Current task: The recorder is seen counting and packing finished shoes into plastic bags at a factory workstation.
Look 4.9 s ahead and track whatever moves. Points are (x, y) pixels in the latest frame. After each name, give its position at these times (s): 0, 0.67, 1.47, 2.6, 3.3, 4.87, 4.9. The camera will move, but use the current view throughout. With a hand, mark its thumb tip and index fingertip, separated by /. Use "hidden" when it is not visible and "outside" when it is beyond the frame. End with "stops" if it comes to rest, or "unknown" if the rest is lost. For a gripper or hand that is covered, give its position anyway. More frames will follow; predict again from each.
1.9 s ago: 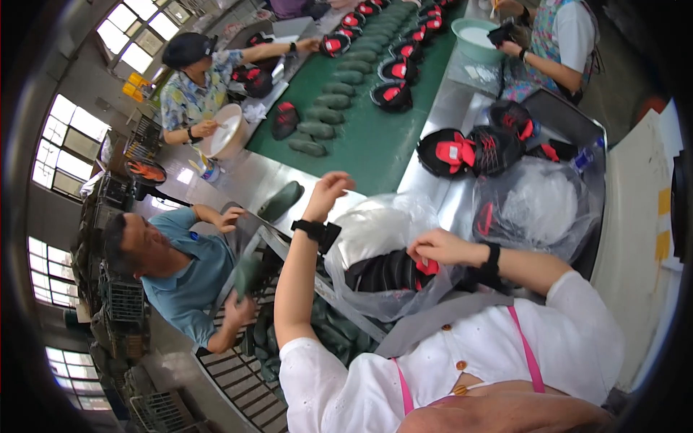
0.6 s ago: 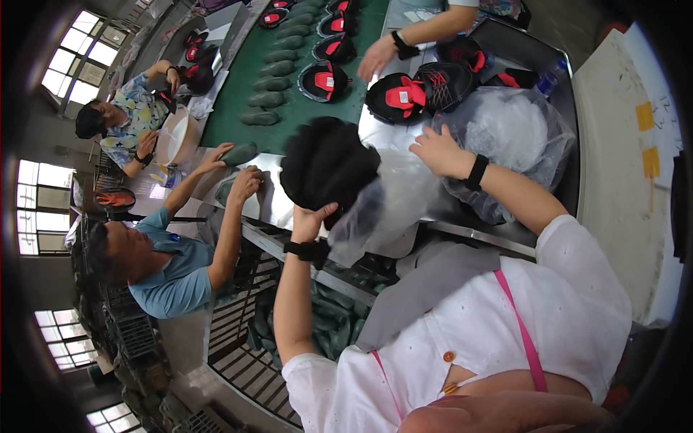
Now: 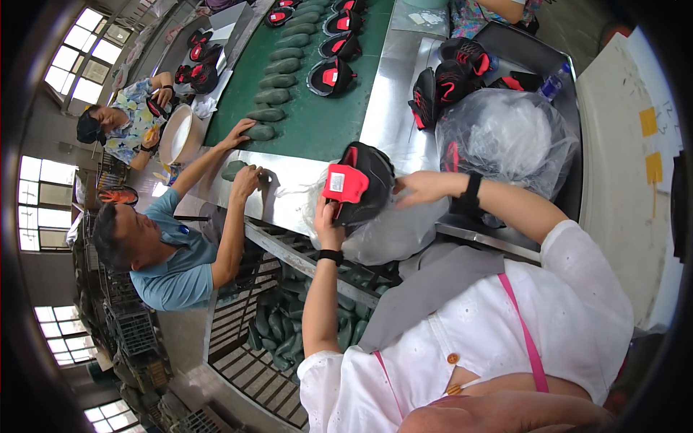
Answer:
stack of black and red shoe uppers: (358, 184) (298, 197) (302, 168) (465, 20) (486, 20) (488, 69) (498, 68)
clear plastic bag: (384, 222) (386, 211) (382, 197) stops
left hand: (335, 211)/(333, 203) (289, 218)/(293, 206) (352, 197)/(335, 177) (348, 151)/(360, 147) (368, 151)/(360, 125) (368, 91)/(380, 86) (367, 90)/(380, 86)
right hand: (405, 204)/(399, 193) (361, 167)/(359, 148) (409, 189)/(407, 175) (468, 179)/(468, 180) (472, 175)/(467, 167) (485, 131)/(469, 85) (494, 131)/(479, 86)

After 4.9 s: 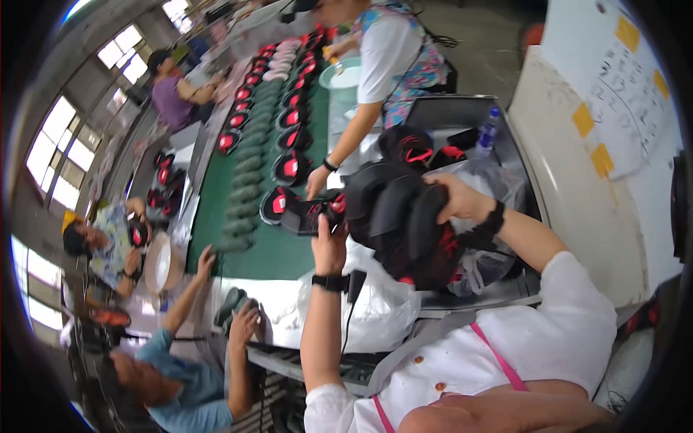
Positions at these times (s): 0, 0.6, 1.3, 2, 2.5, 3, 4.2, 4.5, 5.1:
stack of black and red shoe uppers: (401, 222) (384, 234) (363, 243) (370, 236) stops
small stack of black and red shoe uppers: (312, 213) (309, 239) (306, 271) (302, 274) (325, 287) (254, 278) (210, 227) stops
clear plastic bag: (368, 306) (368, 306) (368, 306) (368, 306) (368, 306) (339, 310) (354, 306) (352, 307) (378, 318)
left hand: (319, 217)/(330, 208) (348, 244)/(346, 225) (304, 283)/(294, 281) (331, 291)/(320, 279) (348, 295)/(340, 298) (229, 285)/(240, 289) (470, 378)/(464, 373) (289, 323)/(274, 316) (332, 320)/(308, 305)
right hand: (437, 223)/(414, 185) (395, 223)/(381, 199) (373, 281)/(370, 252) (346, 288)/(344, 283) (342, 277)/(342, 267) (363, 275)/(356, 258) (368, 293)/(359, 255) (360, 274)/(348, 267) (375, 288)/(355, 267)

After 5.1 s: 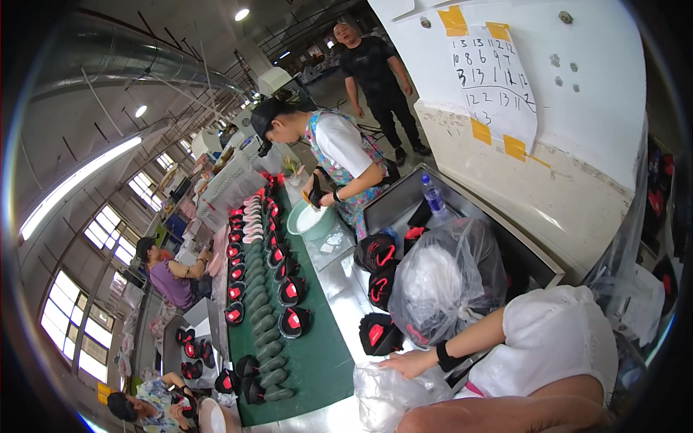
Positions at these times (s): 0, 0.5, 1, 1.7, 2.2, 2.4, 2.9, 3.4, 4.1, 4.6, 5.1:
clear plastic bag: (395, 392) (390, 400) (416, 431) (472, 384) (514, 369) (582, 339) hidden hidden hidden hidden hidden
clear plastic bag of shoe uppers: (447, 279) (447, 279) (447, 279) (447, 279) (447, 279) (447, 279) (447, 279) (447, 279) (448, 280) (425, 288) (377, 382)
left hand: (384, 413)/(357, 411) (388, 412)/(353, 411) (409, 430)/outside (455, 401)/(441, 395) (484, 406)/(469, 400) (543, 371)/(538, 354) (641, 346)/(653, 318) (627, 338)/(630, 321) (453, 314)/(447, 302) (394, 289)/(390, 293) (367, 402)/(355, 399)
right hand: (404, 373)/(379, 365) (420, 395)/(384, 391) (403, 430)/(382, 428) (464, 395)/(442, 382) (528, 404)/(519, 358) (576, 381)/(576, 351) unknown

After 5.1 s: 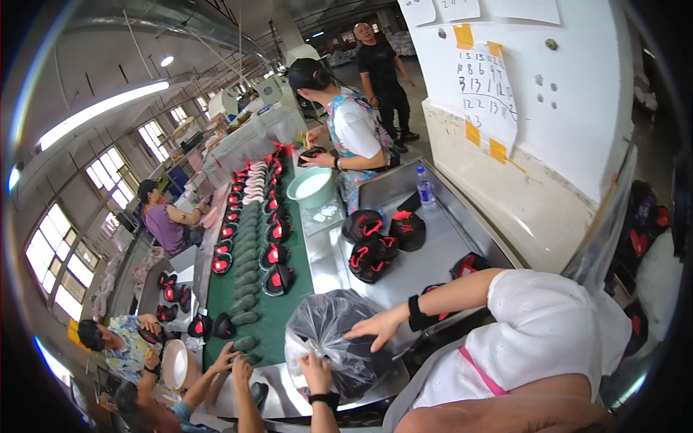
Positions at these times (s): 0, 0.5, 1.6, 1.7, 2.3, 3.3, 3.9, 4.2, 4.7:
clear plastic bag of shoe uppers: (338, 341) (330, 330) (337, 339) (332, 337) (336, 343) (335, 347) (327, 356) (326, 358) (335, 353)
stack of black and red shoe uppers: hidden hidden hidden hidden (338, 341) (328, 343) (320, 353) (329, 353) (322, 354)
left hand: (325, 360)/(315, 355) (308, 358)/(304, 359) (323, 362)/(313, 356) (325, 353)/(316, 350) (309, 404)/(300, 404) (294, 376)/(287, 368) (289, 380)/(276, 375) (311, 369)/(301, 358) (283, 373)/(281, 370)
right hand: (375, 351)/(345, 335) (345, 331)/(343, 330) (361, 335)/(360, 335) (352, 324)/(342, 321) (352, 299)/(350, 297) (342, 328)/(339, 325) (318, 361)/(300, 361) (326, 359)/(312, 353) (342, 349)/(328, 339)

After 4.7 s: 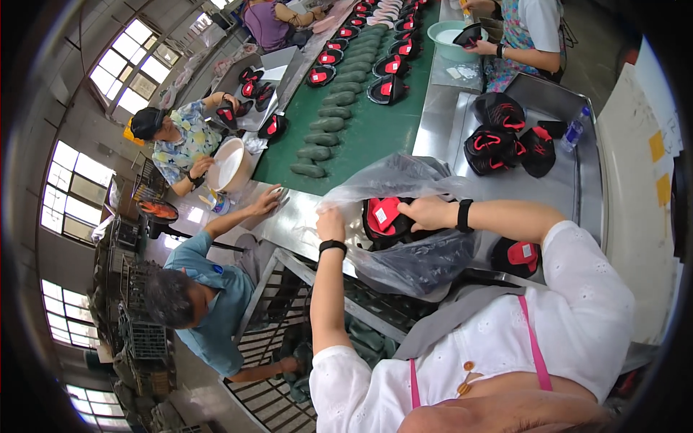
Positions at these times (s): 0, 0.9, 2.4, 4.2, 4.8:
clear plastic bag of shoe uppers: (401, 225) (414, 213) stops
stack of black and red shoe uppers: (390, 220) (405, 223) (386, 223) (440, 212) (465, 178)
small stack of black and red shoe uppers: hidden hidden hidden (398, 246) (426, 225)
left hand: (335, 216)/(335, 211) (411, 233)/(391, 207) (359, 260)/(362, 235) (416, 279)/(402, 249) (458, 254)/(440, 209)
right hand: (414, 228)/(407, 209) (398, 208)/(392, 187) (443, 270)/(436, 236) (456, 200)/(452, 194) (485, 170)/(466, 174)

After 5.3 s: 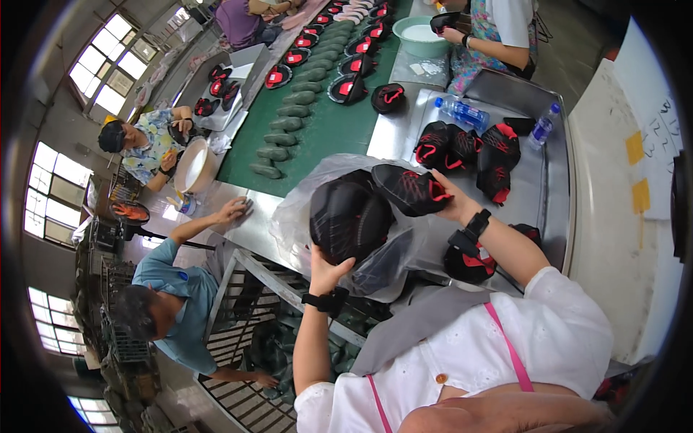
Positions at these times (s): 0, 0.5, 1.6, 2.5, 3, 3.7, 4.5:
stack of black and red shoe uppers: (412, 189) (385, 195) (412, 239) (489, 178) (470, 193) (497, 177) (497, 177)
small stack of black and red shoe uppers: (349, 216) (314, 225) (340, 169) (414, 120) (470, 198) (308, 266) (332, 276)
left hand: (358, 260)/(335, 231) (308, 261)/(292, 248) (357, 210)/(334, 202) (426, 153)/(423, 147) (461, 206)/(456, 186) (311, 285)/(296, 277) (334, 295)/(317, 289)
right hand: (434, 170)/(416, 179) (408, 182)/(396, 181) (447, 269)/(458, 250) (503, 218)/(516, 185) (504, 196)/(487, 184) (354, 194)/(360, 177) (390, 229)/(352, 215)

